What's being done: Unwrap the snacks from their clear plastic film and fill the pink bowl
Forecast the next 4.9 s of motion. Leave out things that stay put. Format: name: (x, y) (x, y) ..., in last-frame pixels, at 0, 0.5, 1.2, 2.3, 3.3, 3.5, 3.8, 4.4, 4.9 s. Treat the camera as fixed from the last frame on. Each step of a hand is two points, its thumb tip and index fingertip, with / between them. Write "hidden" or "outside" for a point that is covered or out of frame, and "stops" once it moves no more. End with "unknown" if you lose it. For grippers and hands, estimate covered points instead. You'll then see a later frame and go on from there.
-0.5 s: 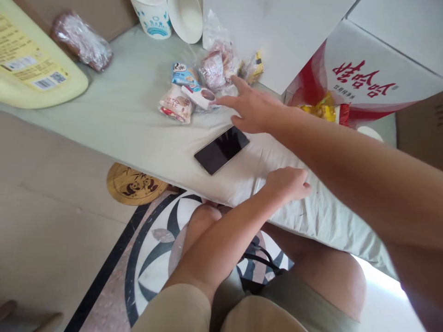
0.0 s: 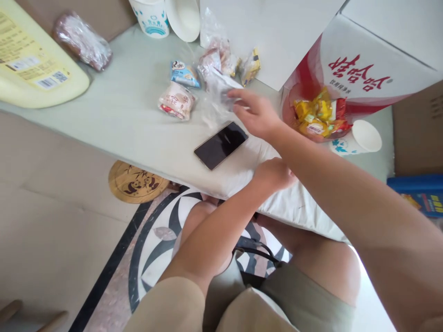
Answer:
white chocolate-pie snack packet: (223, 87) (260, 121) (309, 166) (308, 171) (298, 157) (296, 154) (293, 150) (288, 149) (288, 150)
clear plastic film sheet: (217, 100) (255, 131) (307, 174) (307, 174) (298, 159) (296, 156) (293, 152) (288, 151) (289, 151)
white utility knife: (344, 178) (344, 178) (344, 178) (344, 178) (327, 173) (329, 173) (309, 163) (298, 171) (311, 171)

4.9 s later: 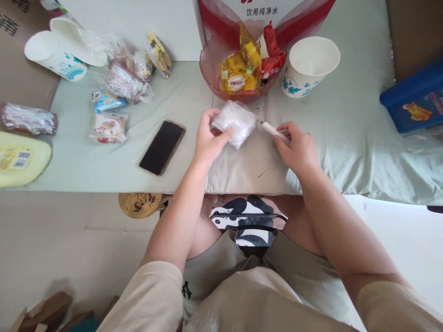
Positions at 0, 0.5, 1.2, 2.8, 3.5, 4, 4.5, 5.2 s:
white chocolate-pie snack packet: (234, 123) (240, 143) (254, 130) (255, 150) (310, 127) (246, 40) (224, 55) (224, 55)
clear plastic film sheet: (235, 124) (236, 133) (252, 129) (251, 170) (260, 163) (251, 166) (250, 167) (243, 158)
white utility knife: (276, 132) (290, 130) stops
right hand: (273, 137)/(275, 132) (262, 145)/(260, 127) (303, 128)/(294, 121) (264, 165)/(255, 144) (300, 135)/(292, 135) (236, 18)/(240, 28) (261, 164)/(260, 162) (268, 177)/(260, 169)

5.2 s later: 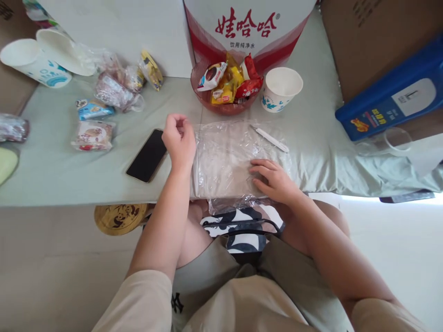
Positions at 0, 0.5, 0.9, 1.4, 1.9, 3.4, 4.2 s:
clear plastic film sheet: (232, 164) (232, 154) (219, 145) (226, 148) (246, 142) (243, 160) (242, 160)
left hand: (189, 125)/(191, 125) (235, 183)/(245, 182) (208, 155)/(217, 155) (212, 155)/(221, 155) (217, 169)/(223, 168) (207, 146)/(207, 149) (204, 149)/(204, 150)
right hand: (255, 181)/(247, 174) (257, 177)/(249, 170) (244, 197)/(242, 171) (247, 194)/(242, 178) (301, 150)/(300, 155) (290, 152)/(290, 152) (281, 157)/(282, 143)

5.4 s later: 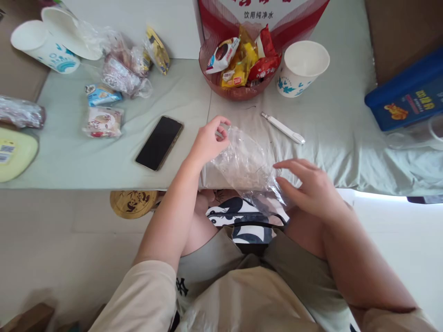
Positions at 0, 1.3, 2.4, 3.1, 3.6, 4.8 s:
clear plastic film sheet: (248, 166) (252, 138) (262, 145) (254, 150) (254, 144) (265, 141)
left hand: (225, 142)/(230, 128) (246, 137)/(251, 133) (237, 138)/(238, 145) (243, 142)/(240, 130) (240, 147)/(244, 129) (239, 144)/(239, 137)
right hand: (278, 177)/(271, 168) (260, 150)/(256, 139) (275, 143)/(264, 147) (270, 143)/(280, 126) (274, 139)/(270, 135) (280, 137)/(277, 137)

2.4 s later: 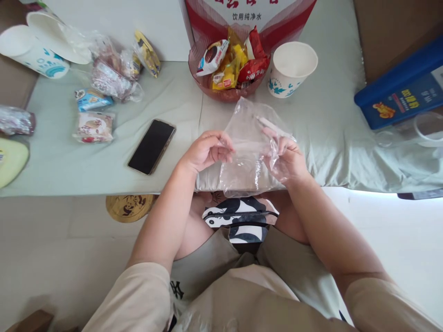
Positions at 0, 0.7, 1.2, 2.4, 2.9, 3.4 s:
clear plastic film sheet: (253, 148) (245, 153) (245, 146) (255, 143) (246, 144) (252, 138)
left hand: (227, 141)/(229, 148) (234, 145)/(231, 132) (231, 149)/(235, 131) (229, 147)/(230, 140) (230, 142)/(225, 134) (227, 133)/(217, 123)
right hand: (266, 145)/(255, 148) (260, 145)/(270, 127) (264, 142)/(261, 137) (269, 139)/(268, 139) (259, 145)/(268, 134) (263, 143)/(270, 147)

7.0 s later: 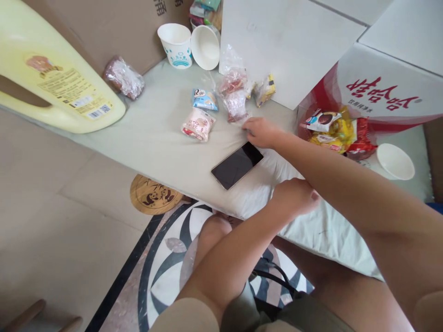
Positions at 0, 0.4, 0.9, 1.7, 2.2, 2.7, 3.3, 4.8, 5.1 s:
white utility knife: (354, 200) (354, 200) (354, 200) (354, 200) (354, 200) (354, 200) (354, 200) (344, 197) (364, 198)
reddish-brown snack wrapped in film: (258, 118) (285, 141) (320, 181) (348, 201) (345, 207) (345, 198) (346, 186) (321, 168) (323, 168)
left hand: (315, 195)/(313, 197) (325, 196)/(325, 199) (322, 185)/(316, 171) (343, 211)/(345, 188) (339, 217)/(347, 192) (349, 201)/(337, 176) (349, 195)/(333, 172) (326, 177)/(316, 157) (329, 178)/(315, 159)

